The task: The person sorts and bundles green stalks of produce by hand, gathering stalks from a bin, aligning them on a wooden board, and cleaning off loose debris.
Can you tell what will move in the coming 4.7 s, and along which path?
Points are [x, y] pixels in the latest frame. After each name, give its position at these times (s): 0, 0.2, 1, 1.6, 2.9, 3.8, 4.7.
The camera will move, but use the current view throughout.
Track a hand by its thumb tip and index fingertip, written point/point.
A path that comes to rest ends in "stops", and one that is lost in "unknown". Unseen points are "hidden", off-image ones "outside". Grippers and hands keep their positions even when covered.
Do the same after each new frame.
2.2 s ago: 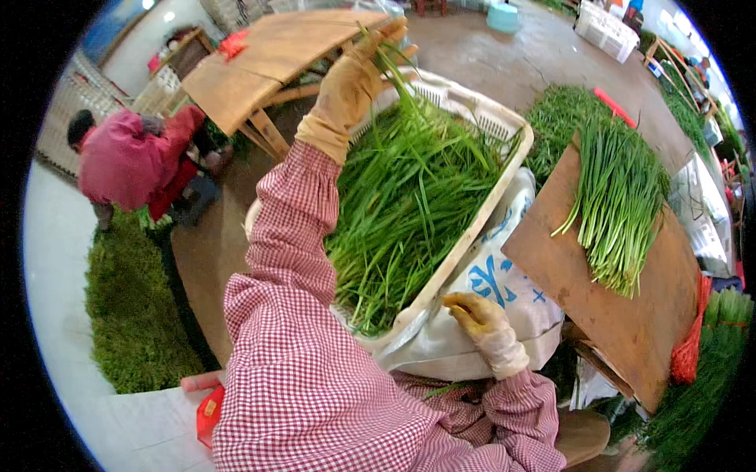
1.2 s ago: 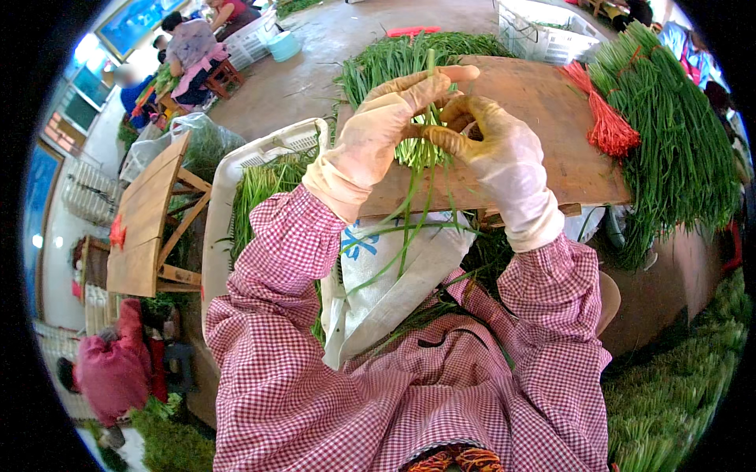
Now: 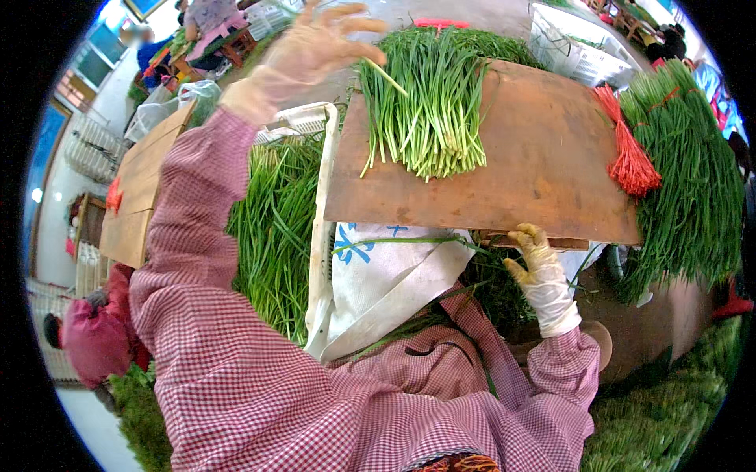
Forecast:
large bunch of green stalks: hidden hidden [281, 193] [281, 193] [270, 184] [258, 188] [267, 201]
left hand: [349, 49]/[376, 56] [409, 92]/[425, 102] [275, 194]/[246, 178] [278, 180]/[245, 167] [279, 190]/[248, 175] [255, 197]/[234, 186] [285, 239]/[246, 207]
right hand: [508, 263]/[514, 236] [492, 271]/[497, 251] [361, 236]/[356, 229] [367, 219]/[368, 219] [359, 231]/[352, 221] [287, 193]/[286, 186] [282, 139]/[266, 159]

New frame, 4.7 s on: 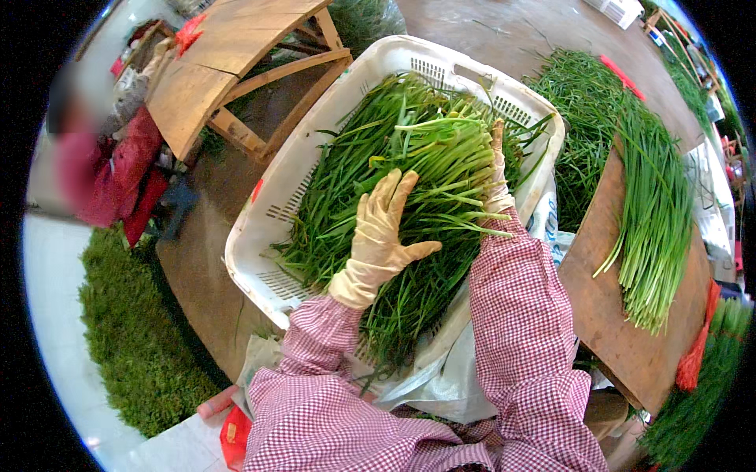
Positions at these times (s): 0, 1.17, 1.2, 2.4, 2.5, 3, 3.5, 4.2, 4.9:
large bunch of green stalks: [419, 165] [405, 169] [406, 168] [342, 207] [312, 199] [575, 261] [715, 310] [675, 338] [675, 338]
left hand: [437, 248]/[411, 175] [360, 144]/[320, 91] [372, 159]/[324, 101] [293, 208]/[310, 176] [279, 215]/[297, 180] [507, 286]/[503, 216] [654, 349]/[679, 316] [618, 366]/[652, 337] [622, 390]/[655, 381]
right hand: [505, 119]/[454, 116] [500, 122]/[454, 120] [499, 123]/[454, 121] [326, 216]/[337, 169] [254, 296]/[275, 177] unknown

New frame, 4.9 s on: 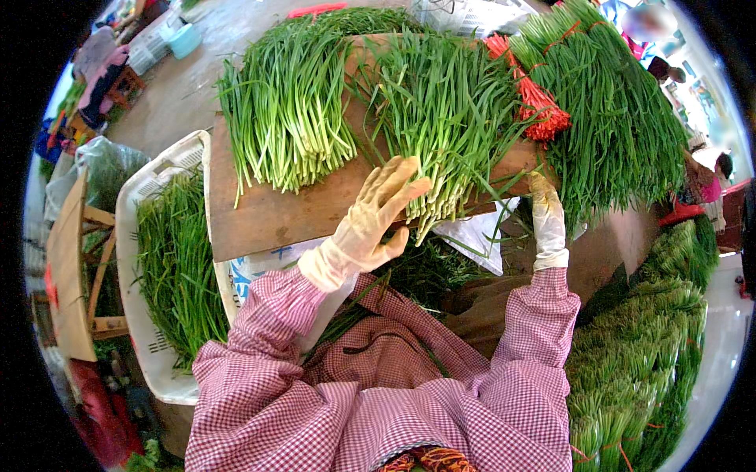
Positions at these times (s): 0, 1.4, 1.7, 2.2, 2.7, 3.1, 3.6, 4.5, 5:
large bunch of green stalks: [437, 118] [423, 215] [439, 227] [559, 109] [538, 106] [556, 77] [551, 98] [516, 82] [460, 68]
left hand: [407, 225]/[424, 178] [403, 215]/[414, 211] [436, 236]/[443, 218] [616, 96]/[592, 55] [589, 25]/[577, 27] [627, 2]/[627, 14] [642, 27]/[606, 11] [540, 31]/[538, 16] unknown
right hand: [532, 182]/[530, 178] [461, 209]/[445, 207] [449, 232]/[443, 209] [595, 70]/[581, 43] [536, 105]/[526, 72] [560, 27]/outside [592, 26]/outside [476, 81]/[479, 5] [460, 174]/[457, 159]

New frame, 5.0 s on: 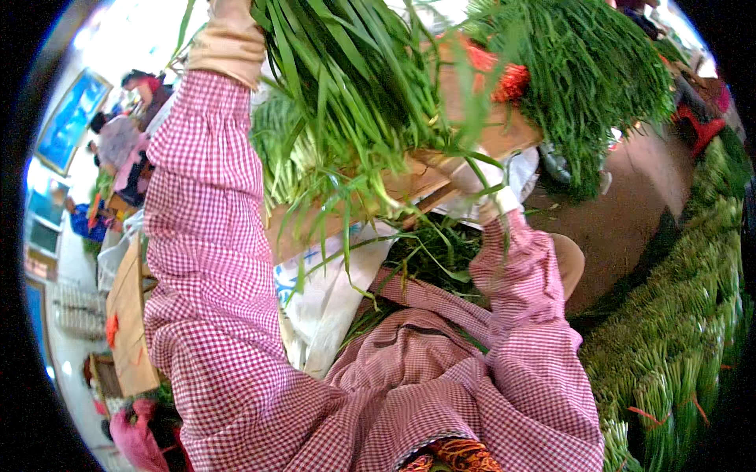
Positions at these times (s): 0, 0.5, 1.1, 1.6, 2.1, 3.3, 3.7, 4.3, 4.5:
large bunch of green stalks: [343, 71] [298, 75] [333, 77] [270, 71] [226, 93] [278, 131] [277, 131] [268, 125] [263, 104]
left hand: outside outside outside outside [106, 46]/[126, 25] [147, 15]/outside [145, 38]/[169, 25] [134, 13]/[164, 5] [138, 4]/outside
right hand: [433, 152]/[432, 142] [446, 234]/[440, 243] [404, 223]/[404, 221] [395, 161]/[380, 164] [433, 252]/[426, 258] [380, 101]/[324, 107] [425, 179]/[360, 172] [435, 257]/[426, 280] [445, 293]/[450, 287]

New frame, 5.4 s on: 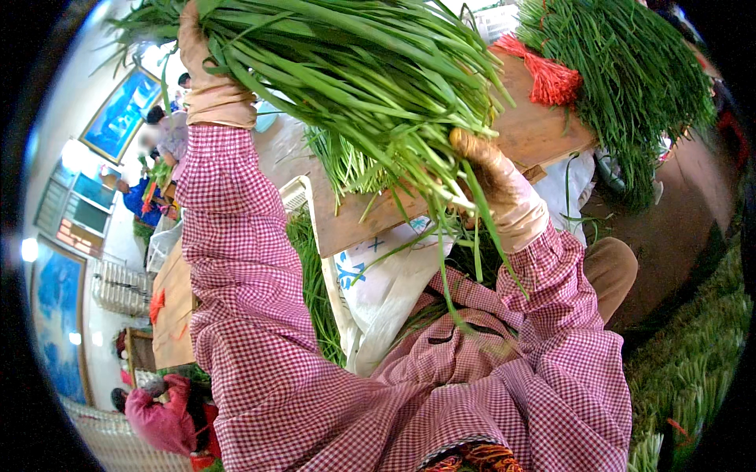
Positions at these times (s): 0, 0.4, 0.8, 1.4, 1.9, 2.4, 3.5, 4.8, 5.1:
large bunch of green stalks: [348, 77] [345, 86] [329, 95] [331, 127] [327, 126] [340, 132] [325, 162] [349, 114] [350, 108]
left hand: [197, 17]/outside [215, 19]/[237, 3] [204, 49]/[224, 33] [194, 65]/[216, 47] [205, 70]/[230, 54] [199, 82]/[222, 66] [199, 94]/[220, 78] [223, 51]/[246, 39] [234, 41]/[261, 28]
right hand: [463, 137]/[424, 124] [489, 152]/[447, 143] [524, 221]/[509, 217] [458, 182]/[425, 150] [526, 207]/[512, 211] [483, 165]/[447, 158] [475, 167]/[459, 167] [493, 231]/[491, 236] [506, 173]/[508, 141]

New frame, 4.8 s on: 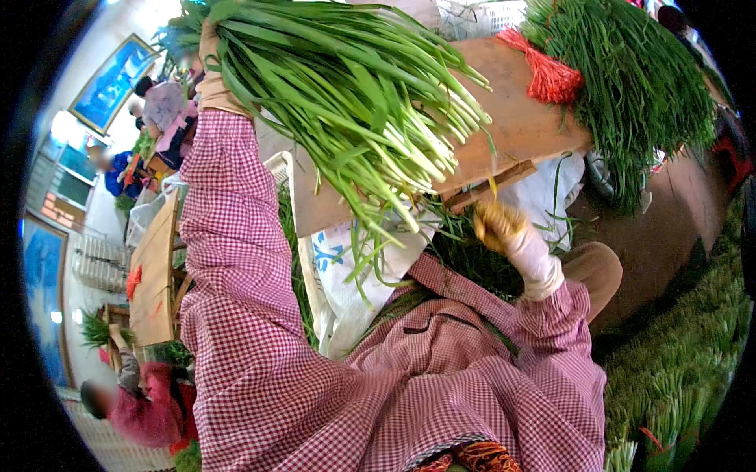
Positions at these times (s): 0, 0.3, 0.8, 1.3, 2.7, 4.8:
large bunch of green stalks: [337, 88] [339, 82] [340, 86] [359, 94] [409, 70] [300, 85]
left hand: [211, 16]/[237, 4] [225, 6]/outside [221, 7]/outside outside outside [155, 40]/[193, 7]
right hand: [478, 223]/[475, 228] [499, 165]/[505, 131] [474, 137]/[474, 122] [480, 164]/[451, 151] [462, 172]/[439, 166] [483, 267]/[487, 258]

